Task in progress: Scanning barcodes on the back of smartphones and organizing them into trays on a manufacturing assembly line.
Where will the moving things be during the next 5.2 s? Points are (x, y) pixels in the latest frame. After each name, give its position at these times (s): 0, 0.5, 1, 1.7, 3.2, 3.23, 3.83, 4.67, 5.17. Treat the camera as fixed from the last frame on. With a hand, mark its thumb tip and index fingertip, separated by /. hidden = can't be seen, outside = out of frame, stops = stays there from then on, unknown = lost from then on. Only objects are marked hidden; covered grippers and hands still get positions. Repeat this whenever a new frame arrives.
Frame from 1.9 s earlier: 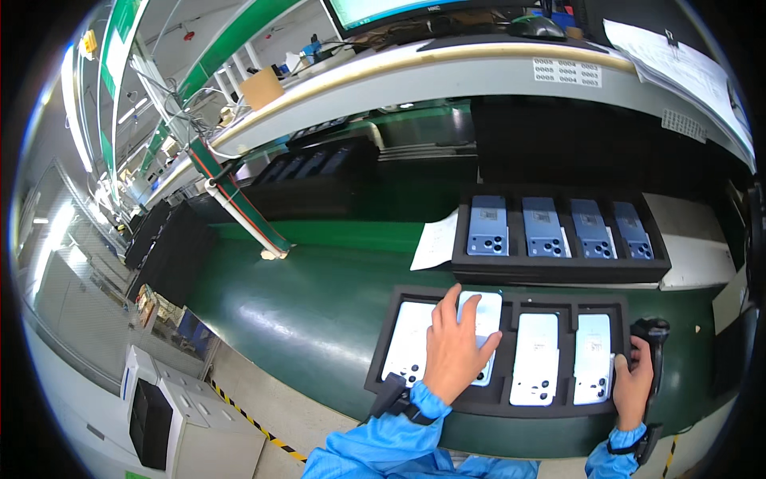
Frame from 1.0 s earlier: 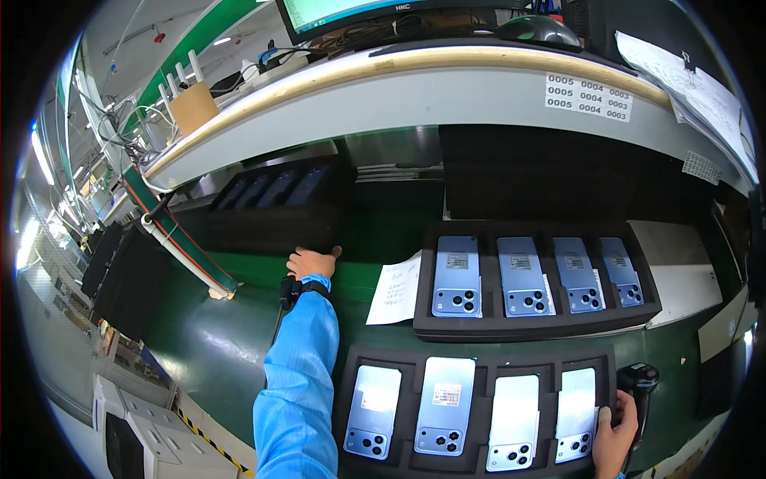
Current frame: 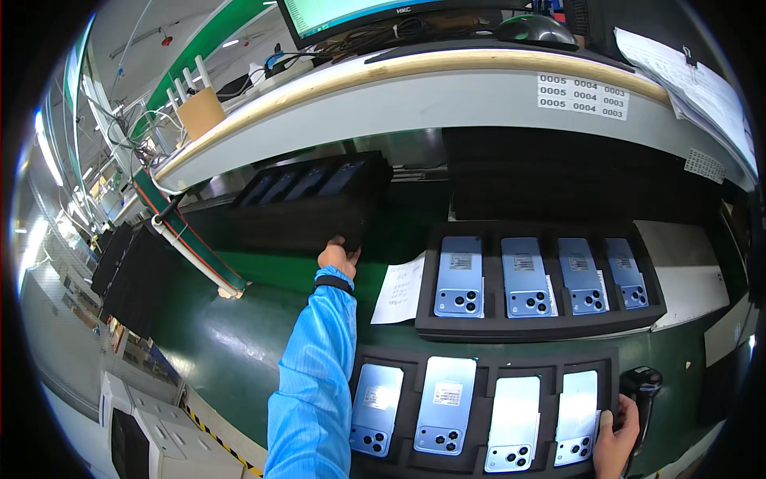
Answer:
black barcode scanner: (643, 389) (643, 389) (643, 389) (643, 389) (664, 396) (667, 392) (654, 375) stops
black foam phone tray: (306, 183) (280, 210) (232, 289) (217, 307) stops
stack of black foam trays: (309, 219) (309, 246) (279, 322) (261, 334) stops
blue smartphone: (445, 405) (445, 405) (445, 405) (445, 405) (450, 408) (449, 408) (449, 410) (434, 415) (433, 417)
blue smartphone: (341, 178) (257, 189) (242, 226) (246, 239) stops
blue smartphone: (308, 182) (267, 202) (236, 253) (228, 274) stops
left hand: (340, 236)/(342, 235) (282, 277)/(289, 278) (221, 356)/(229, 354) (160, 397)/(157, 391) (467, 368)/(458, 354) (467, 369)/(458, 355) (475, 386)/(479, 364) (459, 374)/(453, 363) (454, 373)/(450, 364)
right hand: (608, 412)/(619, 398) (608, 414)/(616, 396) (616, 403)/(624, 386) (625, 408)/(637, 392) (636, 410)/(645, 396) (641, 405)/(649, 394) (645, 379)/(648, 378) stops

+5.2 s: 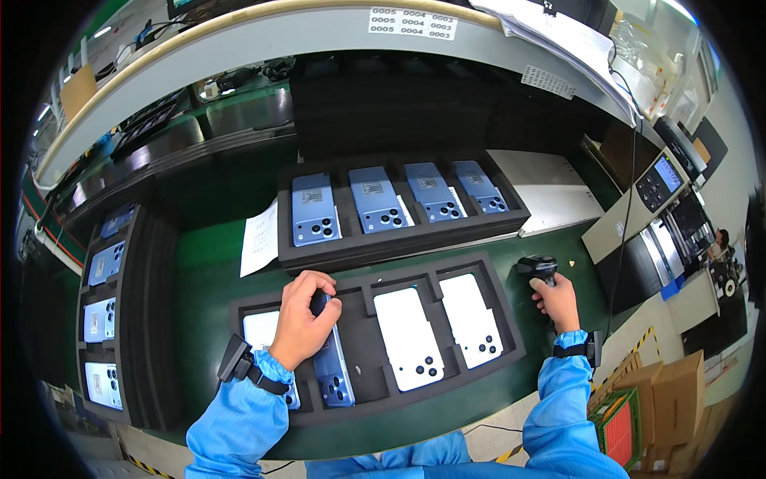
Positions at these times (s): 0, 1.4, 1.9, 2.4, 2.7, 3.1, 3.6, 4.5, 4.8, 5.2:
black barcode scanner: (539, 271) (537, 287) (537, 287) (537, 287) (537, 287) (537, 287) (518, 288) (421, 345) (554, 282) (541, 276)
blue smartphone: (329, 352) (359, 344) (351, 340) (341, 353) (334, 350) (344, 354) stops
blue smartphone: (266, 341) (266, 341) (266, 341) (266, 341) (266, 341) (266, 341) (266, 341) (274, 369) stops
white printed label: hidden hidden hidden (576, 246) (371, 345) (365, 372) stops
left hand: (334, 303)/(327, 295) (358, 293)/(344, 285) (361, 289)/(348, 283) (353, 294)/(344, 286) (342, 299)/(337, 290) (354, 308)/(350, 298) (266, 296)/(264, 293) (296, 314)/(278, 283) (302, 321)/(280, 283) (297, 320)/(278, 283)

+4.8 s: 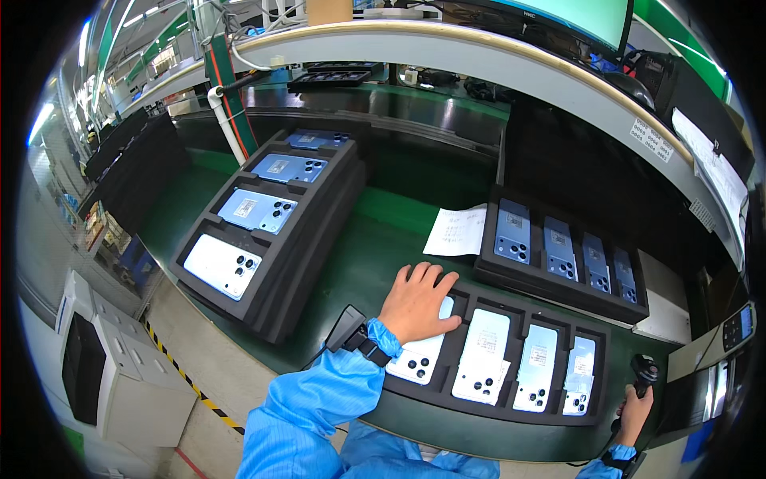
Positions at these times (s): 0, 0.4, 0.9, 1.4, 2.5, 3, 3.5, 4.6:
left hand: (453, 315)/(451, 275) (450, 313)/(452, 274) (446, 304)/(445, 288) (446, 303)/(443, 288) (454, 303)/(452, 285) (450, 297)/(447, 281) (446, 301)/(442, 285) (430, 308)/(428, 262)
right hand: (629, 388)/(636, 379) (626, 378)/(628, 379) (626, 377)/(627, 379) (627, 376)/(627, 379) (645, 370)/(653, 363) unknown

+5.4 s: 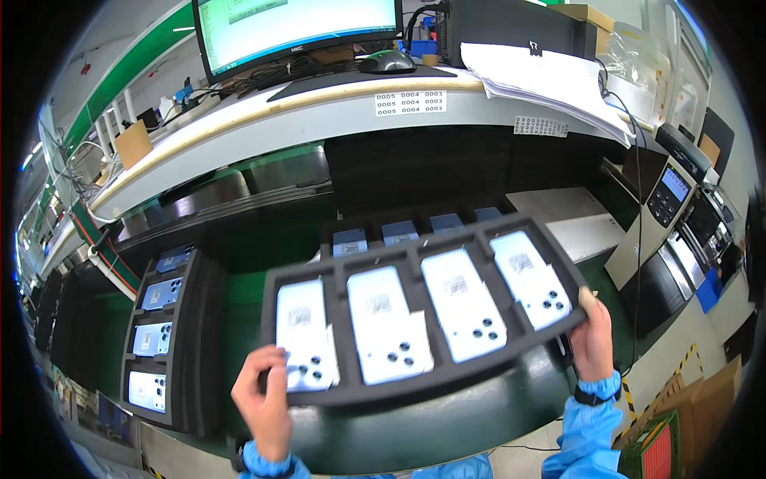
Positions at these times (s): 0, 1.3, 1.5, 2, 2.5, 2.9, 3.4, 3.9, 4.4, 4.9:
black barcode scanner: (563, 347) (563, 347) (563, 347) (563, 347) (563, 347) (563, 347) (563, 347) (563, 347) (563, 347) (556, 312)
black foam phone tray: (423, 311) (427, 235) stops
black foam phone tray: (156, 323) (156, 323) (156, 323) (164, 330) (174, 336) (191, 377) (300, 446) (425, 399) (360, 372) (365, 374)
blue smartphone: (385, 323) (401, 239) stops
blue smartphone: (304, 335) (345, 250) stops
blue smartphone: (174, 259) (174, 259) (174, 259) (171, 265) (158, 278) (173, 302) (364, 368) (541, 386) (457, 352) (459, 358)
blue smartphone: (162, 293) (162, 293) (162, 293) (164, 298) (163, 308) (178, 346) (318, 429) (462, 401) (392, 371) (397, 388)
white printed label: (421, 338) (427, 248) stops
white printed label: (333, 353) hidden hidden hidden hidden hidden hidden hidden (368, 258) (368, 258)
left hand: (279, 365)/(283, 362) (317, 355)/(295, 332) (202, 443)/(178, 431) (146, 407)/(143, 408) (201, 442)/(201, 439) (238, 472)/(222, 453) outside (268, 405)/(290, 391) (244, 401)/(233, 371) (408, 329)/(417, 314)
right hand: (582, 290)/(568, 285) (526, 262)/(539, 250) (470, 316)/(469, 309) (355, 397)/(350, 393) (229, 383)/(236, 370) (268, 447)/(265, 430) (470, 315)/(411, 325) (605, 359)/(562, 355) (492, 352)/(485, 330) (553, 321)/(573, 291)

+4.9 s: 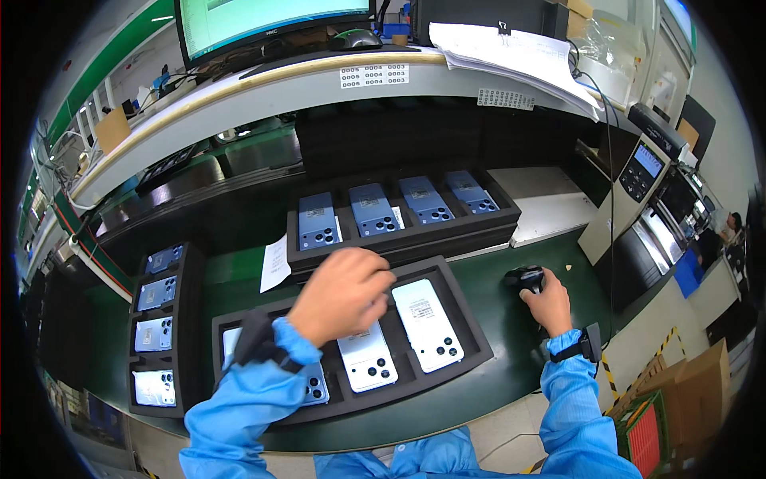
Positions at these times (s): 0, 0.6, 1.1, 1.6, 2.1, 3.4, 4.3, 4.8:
black barcode scanner: (527, 281) (451, 311) (513, 278) (506, 272) (505, 273) (506, 265) (509, 262) (512, 273)
left hand: (375, 297)/(383, 280) (426, 282)/(427, 271) (437, 293)/(433, 275) (431, 292)/(427, 274) (429, 298)/(430, 278) (418, 292)/(409, 275) stops
right hand: (525, 291)/(544, 262) (465, 328)/(479, 275) (519, 282)/(531, 253) (509, 280)/(520, 252) (512, 284)/(521, 256) (506, 287)/(517, 257) (507, 288)/(519, 259) (515, 268)/(546, 239)

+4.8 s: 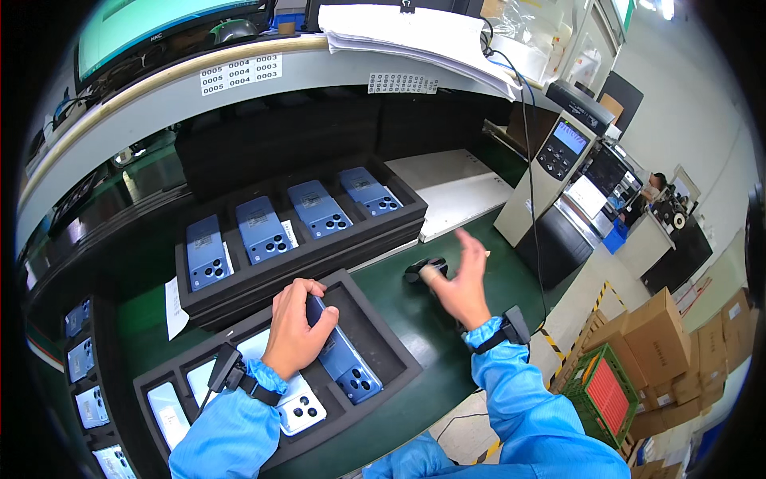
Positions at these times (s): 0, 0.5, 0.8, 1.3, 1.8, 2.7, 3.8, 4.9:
black barcode scanner: (427, 273) (427, 273) (427, 273) (427, 273) (427, 273) (288, 383) (426, 285) (421, 281)
blue smartphone: (342, 352) (338, 365) (335, 366) (337, 368) (343, 367) (256, 383) stops
white printed label: (586, 195) (590, 193) (591, 212) (378, 342) (383, 352) stops
left hand: (330, 314)/(317, 295) (335, 311)/(321, 294) (336, 311)/(322, 293) (333, 310)/(320, 293) (345, 321)/(333, 291) (278, 342)/(266, 324) (297, 346)/(291, 326) (281, 339)/(268, 324)
right hand: (435, 268)/(466, 232) (572, 185)/(565, 190) (573, 218)/(568, 222) (406, 359)/(408, 364) (439, 291)/(457, 273) (328, 397)/(321, 333) (438, 296)/(439, 259) (429, 289)/(434, 257)

